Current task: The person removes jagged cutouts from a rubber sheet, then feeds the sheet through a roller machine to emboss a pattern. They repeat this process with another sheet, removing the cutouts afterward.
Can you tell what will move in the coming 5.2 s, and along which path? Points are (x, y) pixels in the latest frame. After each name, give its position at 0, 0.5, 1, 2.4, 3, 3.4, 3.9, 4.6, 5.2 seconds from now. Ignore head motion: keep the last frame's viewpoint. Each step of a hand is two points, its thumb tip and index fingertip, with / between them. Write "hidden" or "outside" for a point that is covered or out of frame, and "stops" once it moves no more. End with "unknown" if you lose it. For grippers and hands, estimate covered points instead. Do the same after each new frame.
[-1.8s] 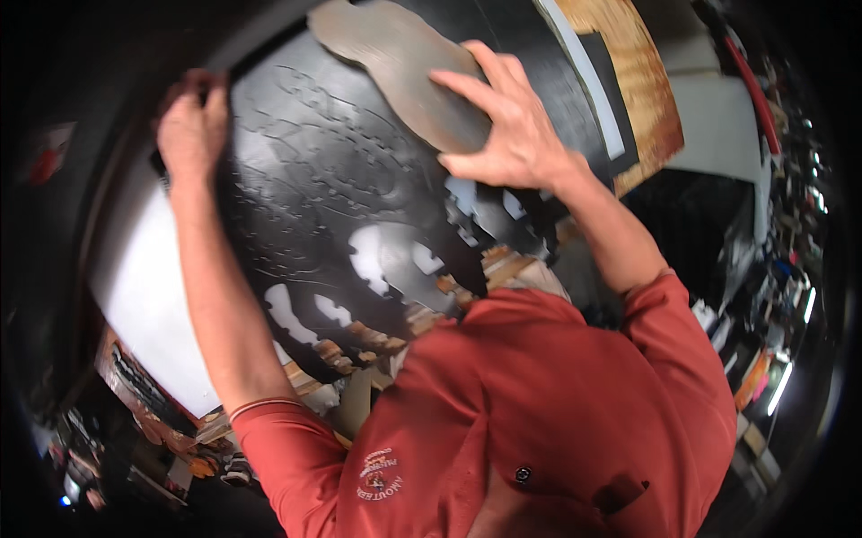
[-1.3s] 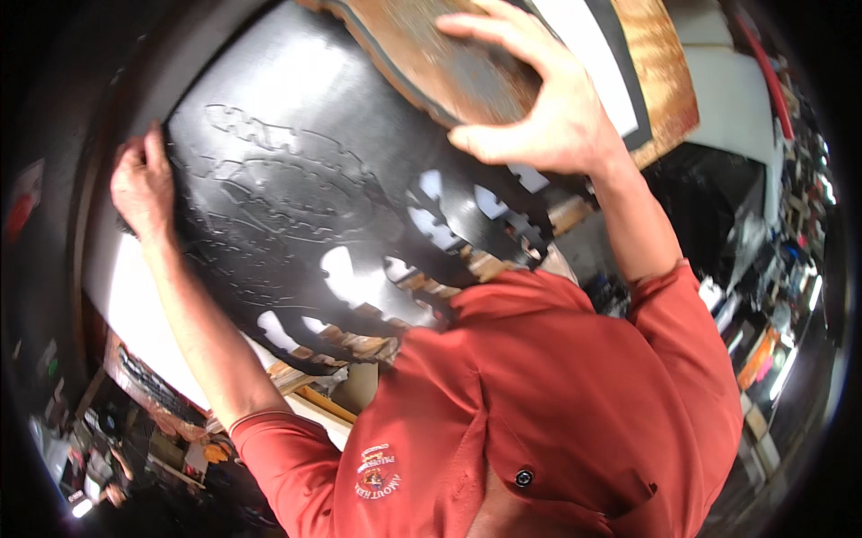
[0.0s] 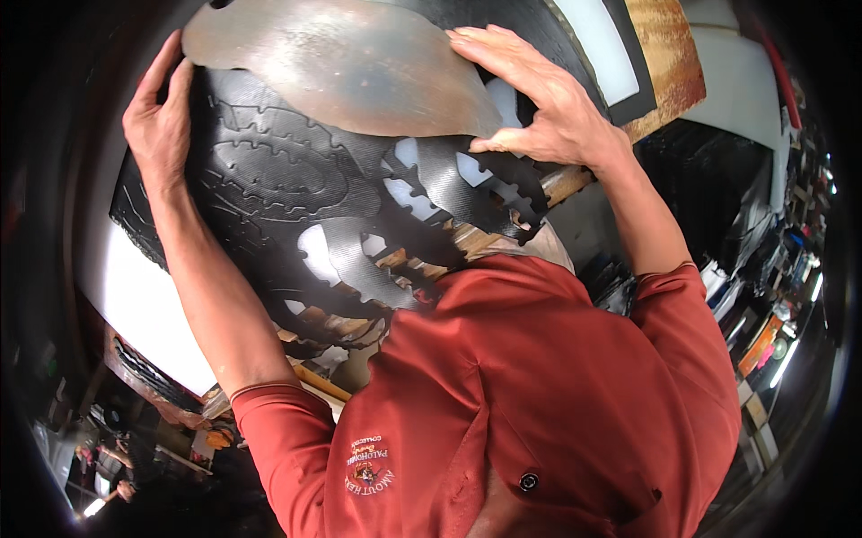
sole-shaped metal cutting die: (343, 65) (319, 80) (346, 81) (316, 89) (316, 93) (322, 84) (343, 69) (372, 63) (372, 63)
black rubber sheet: (317, 175) (317, 175) (317, 175) (317, 175) (317, 175) (317, 175) (317, 175) (317, 175) (388, 154)
sliding wooden tray with white cutting board: (146, 303) (146, 303) (146, 303) (146, 303) (146, 303) (146, 303) (146, 303) (146, 303) (212, 362)
left hand: (186, 59)/(177, 35) (170, 63)/(159, 44) (175, 51)/(165, 29) (163, 70)/(151, 52) (165, 70)/(153, 53) (168, 66)/(155, 47) (182, 53)/(171, 30) (432, 248)/(436, 248) (422, 219)/(416, 234)
right hand: (479, 142)/(454, 46) (460, 149)/(445, 50) (479, 147)/(454, 42) (482, 151)/(460, 39) (481, 154)/(450, 57) (481, 144)/(450, 54) (488, 134)/(465, 43) (520, 67)/(485, 5) (699, 12)/(665, 1)

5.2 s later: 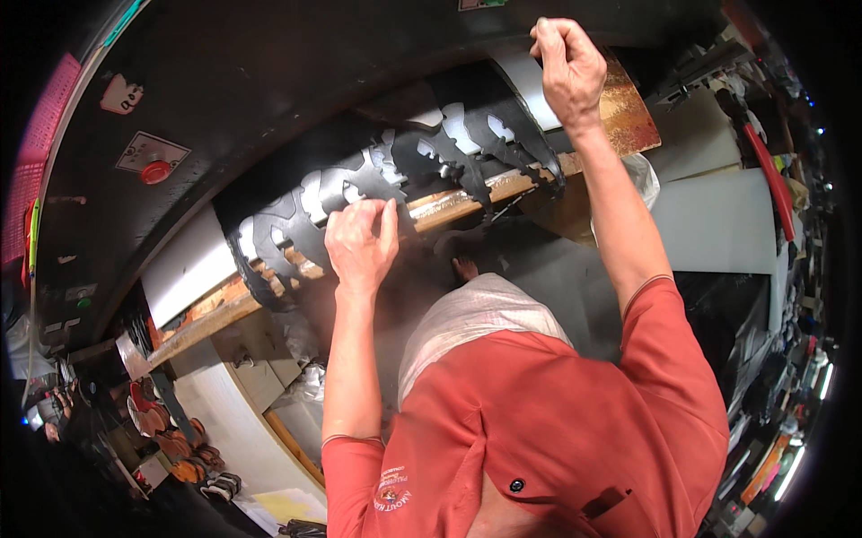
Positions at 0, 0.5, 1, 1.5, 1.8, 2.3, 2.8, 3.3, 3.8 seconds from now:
sole-shaped metal cutting die: (408, 105) (408, 105) (408, 105) (408, 105) (335, 163) (345, 134) (395, 117) (383, 119) (395, 157)
black rubber sheet: (384, 168) (404, 170) (409, 161) (377, 186) (342, 202) stops
sliding wooden tray with white cutting board: (189, 269) (202, 297) (201, 295) (197, 271) (191, 250) stops
left hand: (390, 205)/(383, 212) (388, 196)/(380, 203) (392, 199)/(385, 204) (383, 244)/(378, 250) (295, 221)/(301, 215) (300, 153)/(287, 127) (298, 155)/(292, 135) (298, 135)/(296, 118) (296, 131)/(296, 118)
right hand: (535, 21)/(528, 29) (522, 127)/(526, 136) (501, 144)/(507, 147) (499, 156)/(505, 151) (347, 207)/(353, 153) (357, 172)/(350, 121) (414, 163)/(403, 113) (398, 160)/(396, 103) (400, 107)/(383, 85)

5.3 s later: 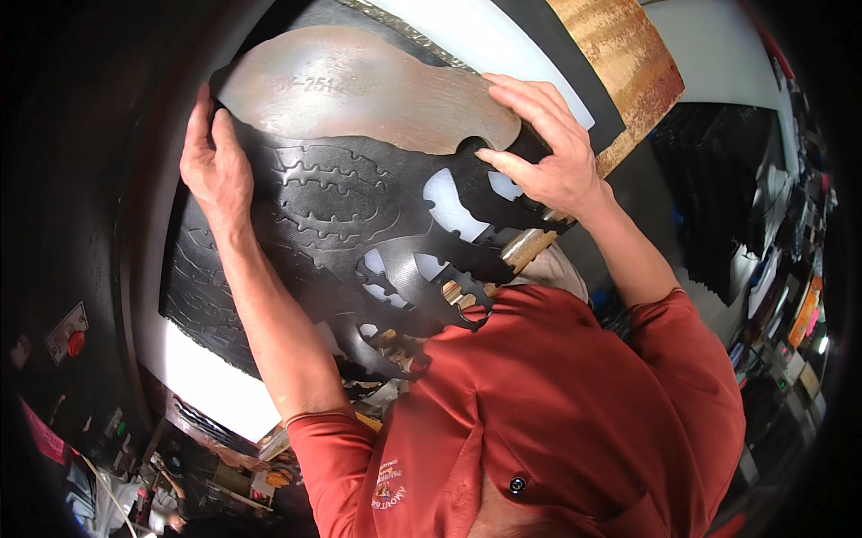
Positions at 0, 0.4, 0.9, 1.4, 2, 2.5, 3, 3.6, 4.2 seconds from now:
sole-shaped metal cutting die: (361, 91) (367, 107) (363, 117) (366, 109) (386, 101) (386, 101) (386, 101) (386, 101) (328, 146)
black rubber sheet: (330, 215) (330, 215) (330, 215) (330, 215) (330, 215) (372, 195) (384, 176) (364, 182) (342, 204)
sliding wooden tray with white cutting board: (202, 377) (202, 377) (202, 377) (202, 377) (202, 377) (266, 415) (288, 437) (273, 440) (233, 392)
left hand: (221, 111)/(205, 86) (207, 118)/(196, 94) (200, 127)/(188, 101) (197, 134)/(176, 106) (426, 304)/(428, 309) (409, 293)/(409, 306) (410, 283)/(405, 297) (432, 286)/(423, 299) (374, 314)/(360, 311)
right hand: (488, 156)/(492, 89) (477, 169)/(489, 99) (481, 178)/(496, 105) (489, 172)/(513, 98) (513, 94)/(524, 64) (499, 110)/(506, 99) (536, 143)/(550, 147) (553, 145)/(564, 143) (366, 172)/(354, 92)

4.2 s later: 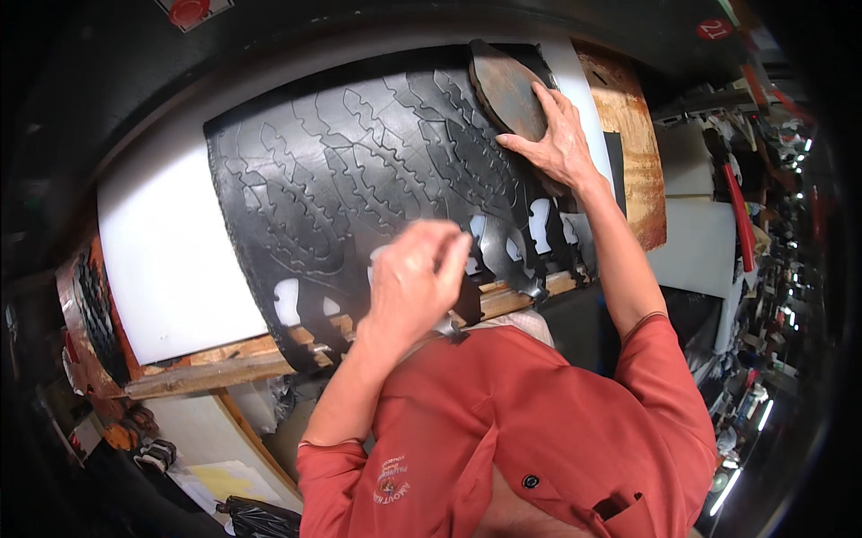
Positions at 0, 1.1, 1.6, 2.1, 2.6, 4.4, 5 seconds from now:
sole-shaped metal cutting die: (512, 97) (611, 154) stops
bunch of jagged black rubber cutouts: hidden (441, 102) (466, 73) (530, 103) (542, 104) (597, 110) (471, 155)
left hand: (461, 243)/(450, 231) (456, 74)/(440, 41) (483, 53)/(463, 50) (505, 79)/(485, 76) (534, 96)/(523, 96) (483, 107)/(482, 122) (484, 201)/(479, 182)
right hand: (503, 140)/(538, 88) (592, 157)/(611, 122) (462, 86)/(496, 52) (542, 89)/(533, 68) (546, 93)/(540, 75) (620, 123)/(620, 110) (511, 191)/(512, 184)

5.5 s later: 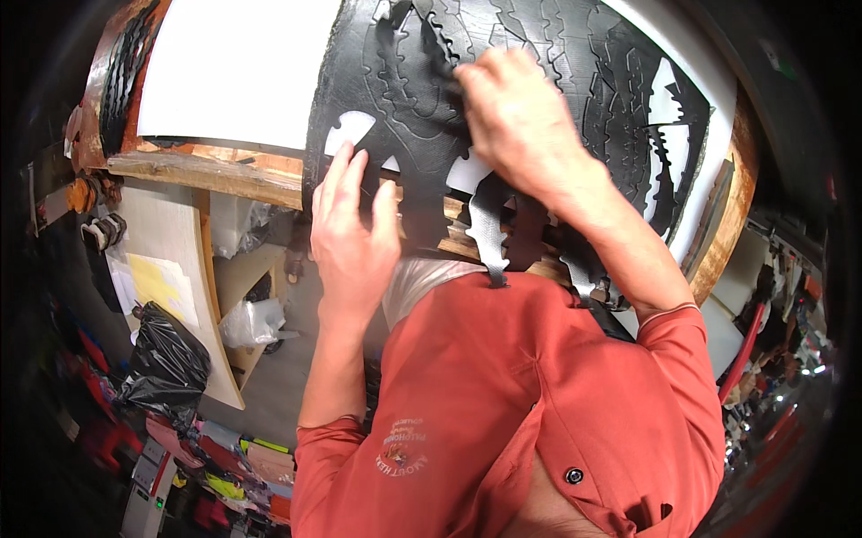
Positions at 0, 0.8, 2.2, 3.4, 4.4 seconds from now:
black rubber sheet: (465, 134) (465, 134) (465, 134) (549, 109) (555, 89)
bunch of jagged black rubber cutouts: (434, 47) (384, 94) (408, 37) (709, 66) (716, 58)
left hand: (378, 186)/(356, 154) (341, 149)/(366, 161) (401, 97)/(411, 95) (324, 50)/(302, 36) outside
right hand: (488, 95)/(476, 75) (425, 140)/(440, 126) (436, 102)/(461, 89) (736, 112)/(723, 107) (727, 106)/(720, 89)

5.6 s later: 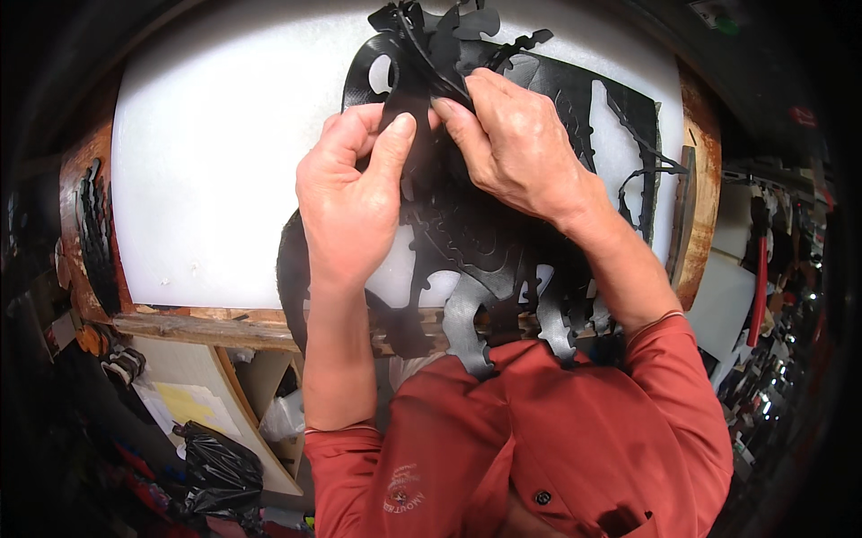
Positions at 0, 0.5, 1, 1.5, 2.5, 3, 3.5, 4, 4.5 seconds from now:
black rubber sheet: (471, 235) (456, 190) (471, 230) (471, 230) (528, 218) (533, 291) stops
bunch of jagged black rubber cutouts: (438, 54) (670, 101) (483, 135) (599, 93) (455, 219) (489, 196) (506, 170) (477, 169) (728, 122)
jagged black rubber scrap strip: hidden hidden hidden hidden hidden hidden (452, 221) (439, 215) (314, 181)
left hand: (401, 124)/(406, 116) (263, 118)/(270, 110) (373, 262)/(366, 233) (393, 284)/(375, 250) (422, 252)/(434, 232) (499, 270)/(460, 222) (451, 257)/(455, 230) (423, 245)/(421, 226) (283, 219)/(286, 211)
right hand: (437, 111)/(469, 115) (695, 86)/(673, 94) (522, 191)/(536, 178) (622, 81)/(599, 87) (476, 287)/(500, 262) (520, 232)/(507, 240) (536, 210)/(555, 203) (508, 212)/(524, 205) (753, 125)/(738, 119)

